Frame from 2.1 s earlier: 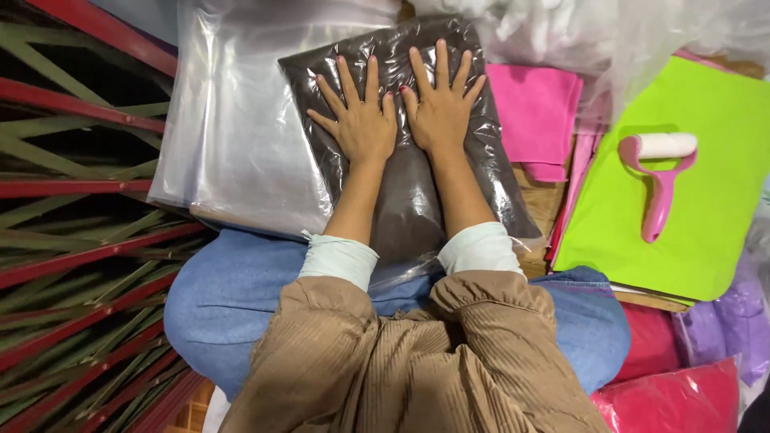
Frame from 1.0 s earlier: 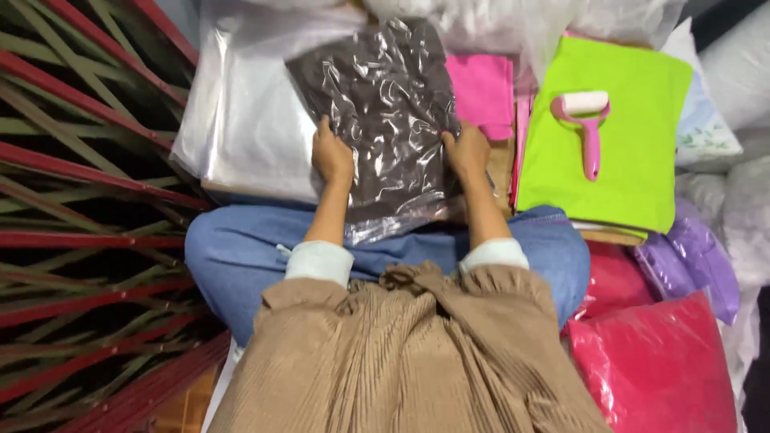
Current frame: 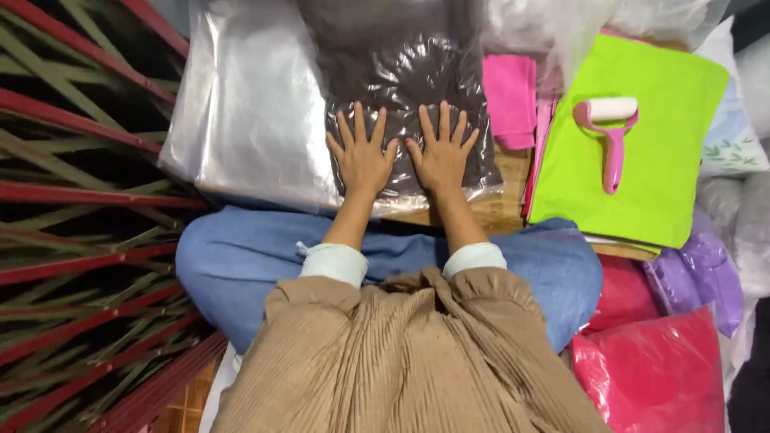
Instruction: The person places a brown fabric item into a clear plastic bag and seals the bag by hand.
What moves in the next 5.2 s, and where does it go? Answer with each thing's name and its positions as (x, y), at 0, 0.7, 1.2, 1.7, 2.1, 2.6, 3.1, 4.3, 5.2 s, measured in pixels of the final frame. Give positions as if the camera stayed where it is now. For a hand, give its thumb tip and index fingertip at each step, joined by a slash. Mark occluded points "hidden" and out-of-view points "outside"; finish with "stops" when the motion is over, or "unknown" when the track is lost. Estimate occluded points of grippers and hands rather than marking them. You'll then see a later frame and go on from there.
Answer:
brown fabric item in clear plastic bag: (403, 96) (404, 93) (401, 105) (401, 101) (400, 101) (402, 103) (400, 106) (443, 76) (467, 69)
left hand: (395, 145)/(382, 116) (403, 111)/(385, 76) (396, 113)/(379, 88) (401, 63)/(383, 29) (402, 63)/(383, 30) (399, 142)/(384, 114) (352, 170)/(339, 141) (391, 74)/(396, 51) (459, 122)/(457, 125)
right hand: (405, 145)/(418, 113) (412, 112)/(432, 75) (407, 113)/(423, 86) (408, 59)/(423, 23) (411, 59)/(423, 25) (417, 143)/(429, 114) (477, 171)/(500, 153) (527, 108)/(560, 66) (483, 124)/(510, 113)

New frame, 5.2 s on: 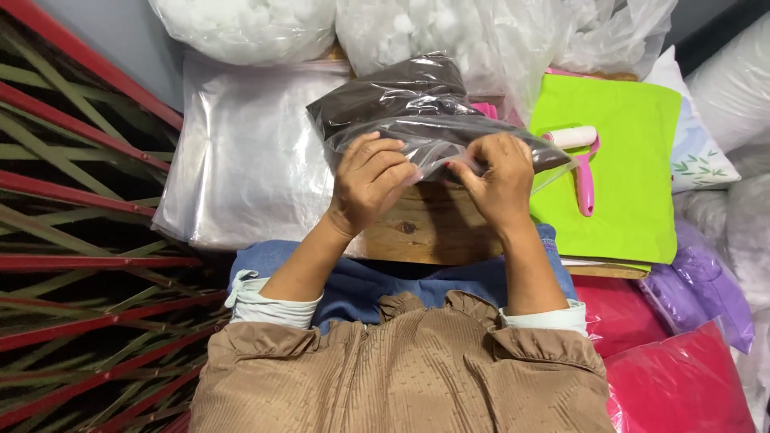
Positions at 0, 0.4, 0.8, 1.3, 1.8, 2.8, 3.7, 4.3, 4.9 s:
brown fabric item in clear plastic bag: (421, 120) (424, 124) (423, 125) (422, 126) (422, 126) (417, 127) (415, 128) (399, 123) (383, 125)
left hand: (417, 168)/(415, 170) (425, 183)/(419, 179) (418, 179)/(413, 178) (422, 180)/(416, 179) (415, 180)/(409, 177) (406, 179)/(393, 179) (410, 184)/(401, 185) (370, 152)/(360, 156) (358, 154)/(358, 159)
right hand: (446, 165)/(468, 153) (439, 176)/(444, 174) (432, 179)/(436, 174) (429, 177)/(435, 178) (433, 176)/(441, 176) (432, 174)/(442, 179) (428, 178)/(436, 183) (432, 176)/(443, 174) (452, 195)/(448, 171)

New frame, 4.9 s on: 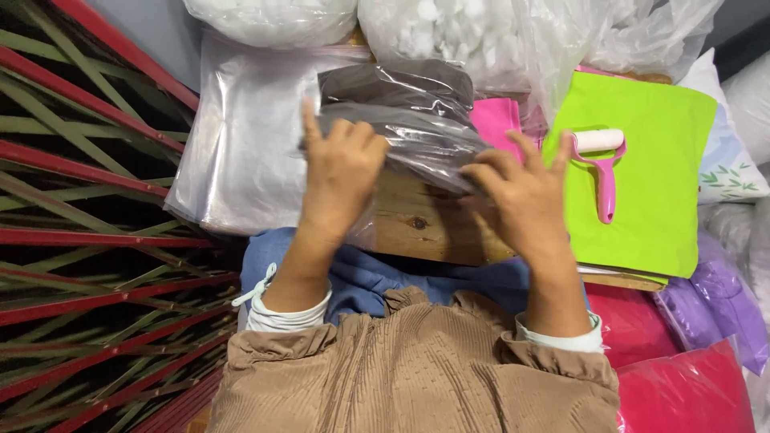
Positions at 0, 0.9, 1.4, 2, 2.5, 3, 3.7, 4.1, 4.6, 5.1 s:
brown fabric item in clear plastic bag: (403, 118) (376, 120) (368, 123) (371, 123) (370, 122) (373, 123) (373, 123) (375, 123) stops
left hand: (376, 147)/(376, 152) (400, 161)/(390, 159) (439, 166)/(433, 169) (444, 168)/(436, 166) (443, 166)/(435, 165) (438, 167)/(427, 165) (447, 163)/(441, 165) (450, 163)/(443, 165) (456, 162)/(448, 167) (462, 166)/(452, 167)
right hand: (469, 194)/(468, 170) (485, 168)/(499, 162) (473, 179)/(485, 166) (467, 174)/(465, 179) (486, 162)/(493, 169) (500, 170)/(523, 149) (485, 172)/(512, 155) (481, 171)/(507, 154) (477, 171)/(500, 156) (474, 171)/(493, 158)

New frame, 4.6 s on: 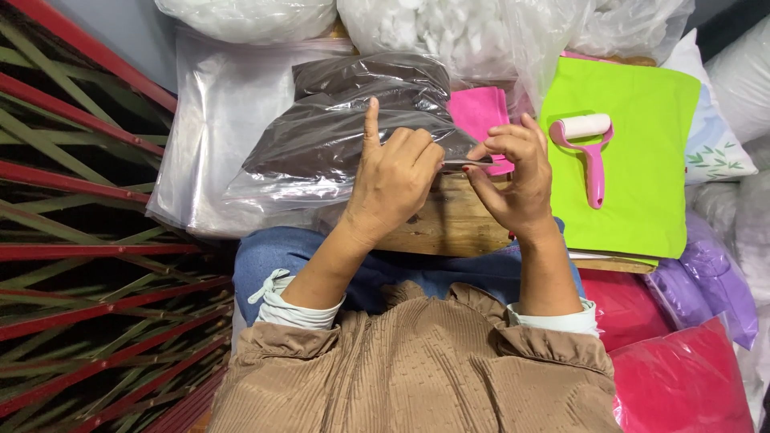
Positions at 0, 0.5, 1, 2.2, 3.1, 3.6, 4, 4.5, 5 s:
brown fabric item in clear plastic bag: (361, 118) (364, 119) (372, 119) (380, 118) (383, 118) (389, 118) (390, 117) (393, 118) (399, 118)
right hand: (464, 162)/(486, 146) (461, 162)/(480, 149) (463, 159)/(482, 146) (478, 150)/(498, 137) (465, 157)/(473, 147) (467, 154)/(475, 150) (463, 156)/(468, 153) (467, 155)/(477, 149) (457, 160)/(470, 153)

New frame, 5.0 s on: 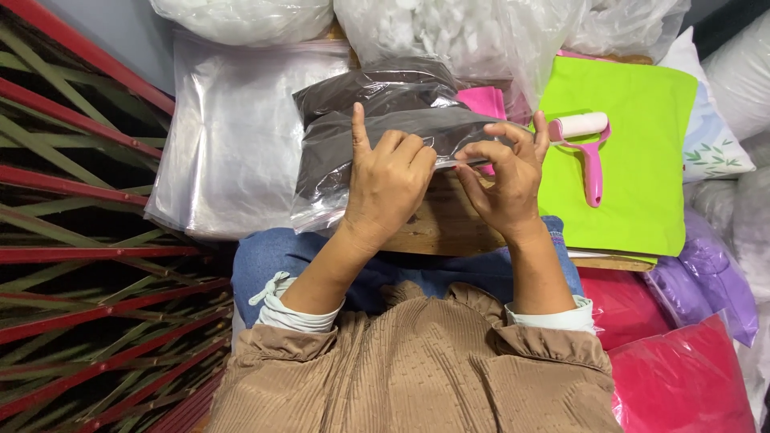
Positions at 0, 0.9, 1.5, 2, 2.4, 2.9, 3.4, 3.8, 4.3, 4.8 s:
brown fabric item in clear plastic bag: (397, 118) (408, 118) (424, 118) (431, 117) (431, 115) (438, 116) (440, 116) (439, 118) (441, 120) (445, 122)
left hand: (431, 153)/(424, 163) (430, 151)/(424, 164) (406, 150)/(400, 159) (426, 159)/(421, 159) (439, 178)/(441, 170) (428, 170)/(433, 158) (431, 177)/(438, 170) (429, 187)/(448, 169) (427, 183)/(448, 170) (410, 175)/(437, 161)
right hand: (455, 159)/(468, 152) (455, 158)/(465, 154) (481, 141)/(490, 136) (478, 145)/(499, 132) (472, 154)/(491, 146) (459, 165)/(474, 156) (453, 173)/(470, 158) (449, 175)/(459, 166) (445, 179)/(455, 173) (438, 179)/(447, 170)

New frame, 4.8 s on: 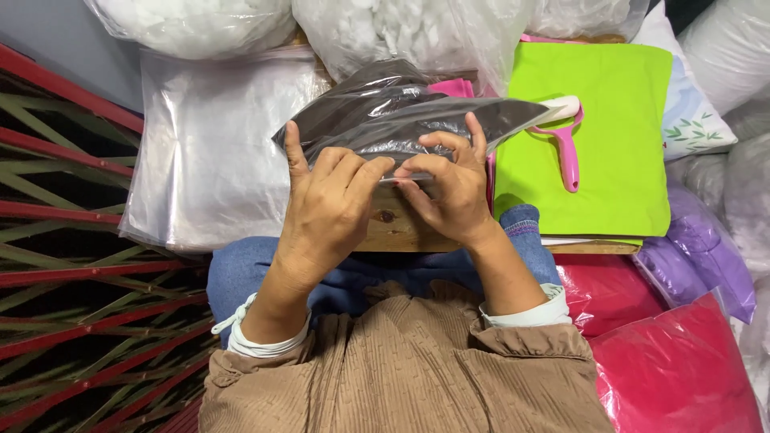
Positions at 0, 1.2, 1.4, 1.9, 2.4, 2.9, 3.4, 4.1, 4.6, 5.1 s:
brown fabric item in clear plastic bag: (395, 118) (338, 124) (339, 125) (337, 125) (336, 123) (331, 131) (344, 132) (342, 128) (359, 132) (381, 143)
left hand: (365, 174)/(389, 158) (312, 162)/(322, 147) (312, 161)/(323, 146) (312, 158)/(310, 159) (327, 169)/(315, 159) (322, 152)/(318, 157) (357, 162)/(354, 164) (365, 161)/(361, 162) (389, 169)/(382, 172) (414, 159)/(399, 182)
right hand: (397, 176)/(403, 166) (345, 163)/(345, 157) (339, 164)/(338, 156) (343, 160)/(340, 151) (358, 154)/(352, 138) (372, 159)/(374, 134) (380, 164)/(377, 147) (405, 166)/(412, 142) (417, 170)/(422, 154) (436, 165)/(439, 154)

